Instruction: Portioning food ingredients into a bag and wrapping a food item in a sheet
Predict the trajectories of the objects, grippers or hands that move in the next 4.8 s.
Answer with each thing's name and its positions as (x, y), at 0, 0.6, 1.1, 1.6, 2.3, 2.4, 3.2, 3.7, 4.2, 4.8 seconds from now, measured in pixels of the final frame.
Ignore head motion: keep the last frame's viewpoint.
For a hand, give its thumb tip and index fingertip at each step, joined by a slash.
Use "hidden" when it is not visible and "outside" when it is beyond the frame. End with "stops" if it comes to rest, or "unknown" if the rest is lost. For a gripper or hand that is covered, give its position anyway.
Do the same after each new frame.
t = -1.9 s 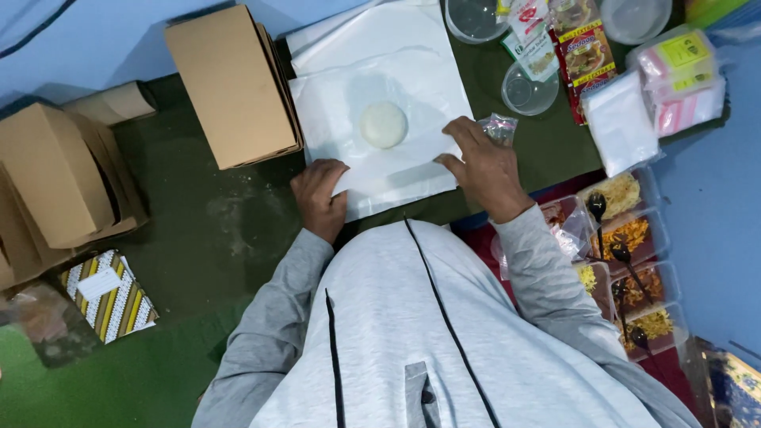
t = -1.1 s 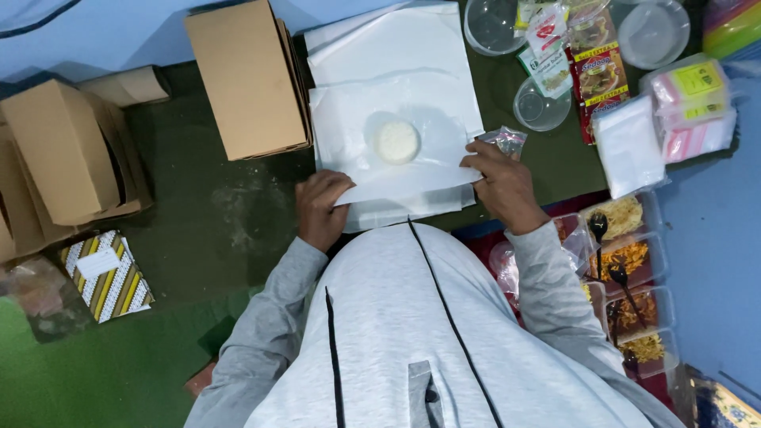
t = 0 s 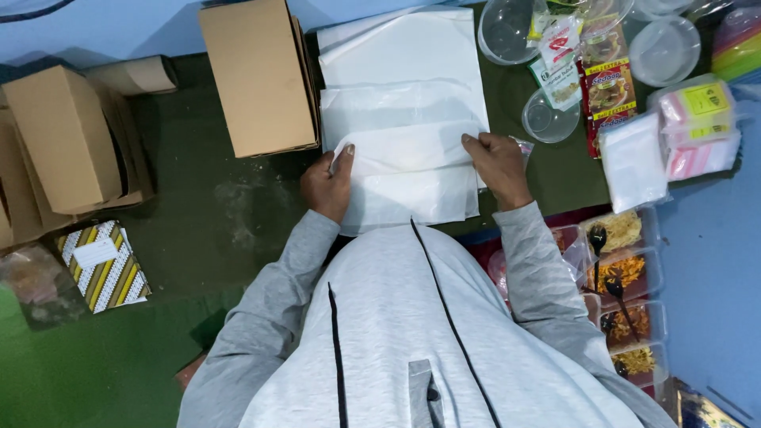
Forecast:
left hand: (353, 150)/(348, 160) (345, 166)/(328, 156) (397, 192)/(400, 173) (417, 189)/(416, 156) (418, 181)/(410, 147) (418, 179)/(409, 146) (414, 169)/(402, 136) stops
right hand: (468, 139)/(472, 157) (466, 136)/(470, 154) (467, 135)/(468, 151) (468, 133)/(468, 149) (423, 154)/(417, 135) (415, 153)/(408, 133) (411, 143)/(406, 130) (420, 102)/(414, 85) (401, 87)/(402, 85) (404, 115)/(399, 105)

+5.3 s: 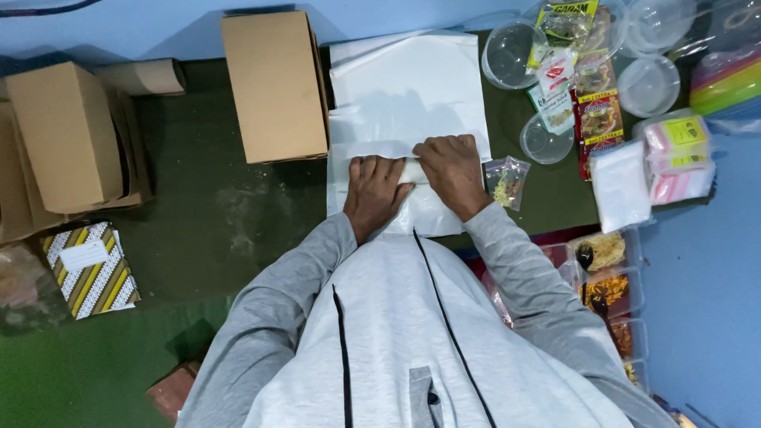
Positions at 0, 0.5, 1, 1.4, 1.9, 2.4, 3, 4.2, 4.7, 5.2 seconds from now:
white wrapping paper sheet: (410, 169) (412, 174) (417, 172) (415, 173) (416, 175) (418, 180) (419, 183) (424, 170) stops
left hand: (414, 184)/(404, 156) (411, 185)/(400, 174) (430, 188)/(420, 154) (429, 181)/(415, 157) (423, 172)/(416, 160) (416, 170)/(418, 167) (423, 175)/(420, 174) (426, 176)/(426, 171) stops
right hand: (418, 154)/(411, 150) (421, 158)/(417, 157) (424, 156)/(423, 159) (423, 162)/(419, 161) (422, 172)/(416, 165) (427, 181)/(420, 172) (431, 184)/(428, 178) (475, 147)/(477, 148) (449, 162)/(460, 141) (458, 157)/(476, 152)

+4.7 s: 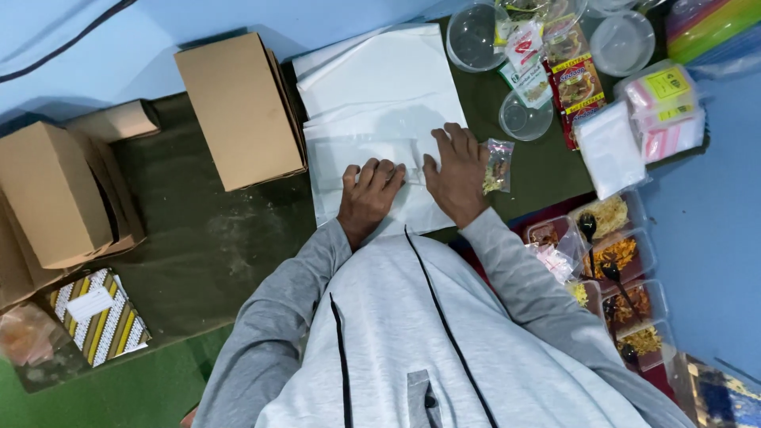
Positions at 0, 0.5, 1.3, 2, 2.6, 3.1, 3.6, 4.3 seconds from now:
left hand: (404, 172)/(402, 167) (407, 175)/(404, 168) (403, 178)/(400, 169) (404, 174)/(402, 167) (390, 180)/(382, 169) (405, 192)/(395, 176) (394, 178)/(391, 175) (400, 188)/(396, 158)
right hand: (428, 155)/(434, 132) (437, 148)/(455, 140) (443, 149)/(452, 151) (417, 148)/(423, 147) (397, 144)/(395, 150) (402, 148)/(393, 145) (409, 155)/(403, 145) (391, 171)/(384, 140)

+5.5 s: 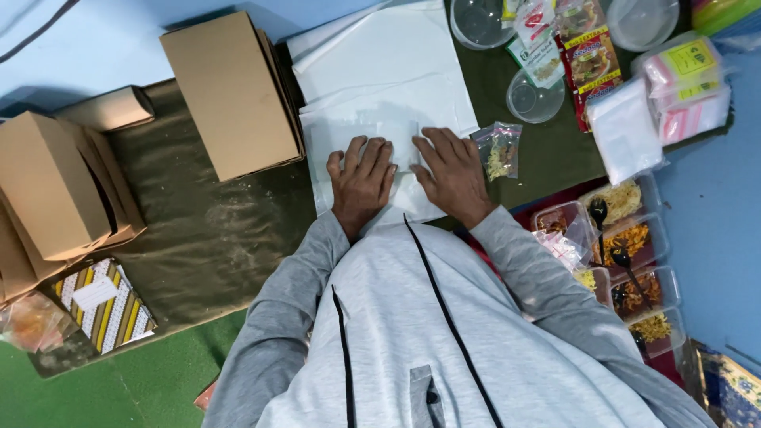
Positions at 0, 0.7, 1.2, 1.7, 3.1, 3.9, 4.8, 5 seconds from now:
white wrapping paper sheet: (397, 155) (371, 156) (361, 160) (360, 159) (369, 150) stops
left hand: (395, 164)/(392, 143) (371, 172)/(365, 154) (341, 182)/(332, 167) (344, 171)/(341, 154) (342, 144)/(340, 136) (348, 157)/(345, 156) (344, 152)/(347, 171) (359, 149)/(353, 146)
right hand: (412, 162)/(413, 137) (394, 154)/(381, 136) (394, 156)/(375, 147) stops

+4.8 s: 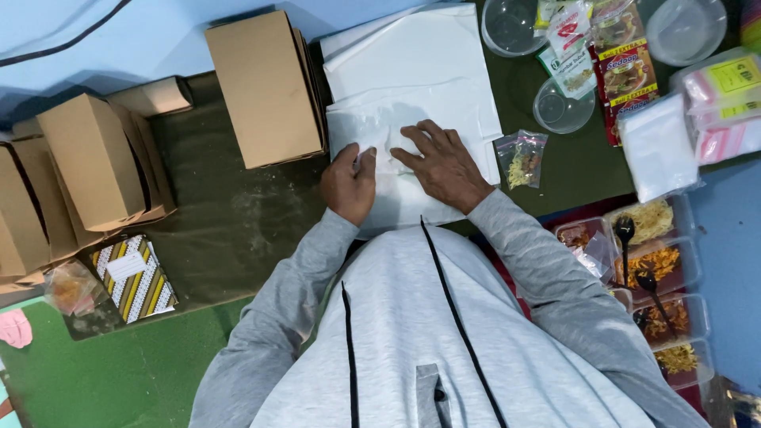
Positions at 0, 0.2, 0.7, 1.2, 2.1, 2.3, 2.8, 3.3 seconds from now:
white wrapping paper sheet: (385, 155) (388, 154) (399, 150) stops
left hand: (367, 150)/(368, 168) (382, 147)/(376, 145) (395, 141)/(395, 143) (402, 142)/(402, 140) (379, 142)/(394, 133) (384, 153)/(388, 135) (394, 159)/(390, 140) (398, 166)/(397, 134)
right hand: (411, 159)/(394, 153) (410, 158)/(395, 152) (416, 156)/(404, 129) (417, 154)/(415, 137) (421, 153)/(416, 146) (425, 151)/(416, 146) (420, 154)/(408, 148) (419, 159)/(407, 147)

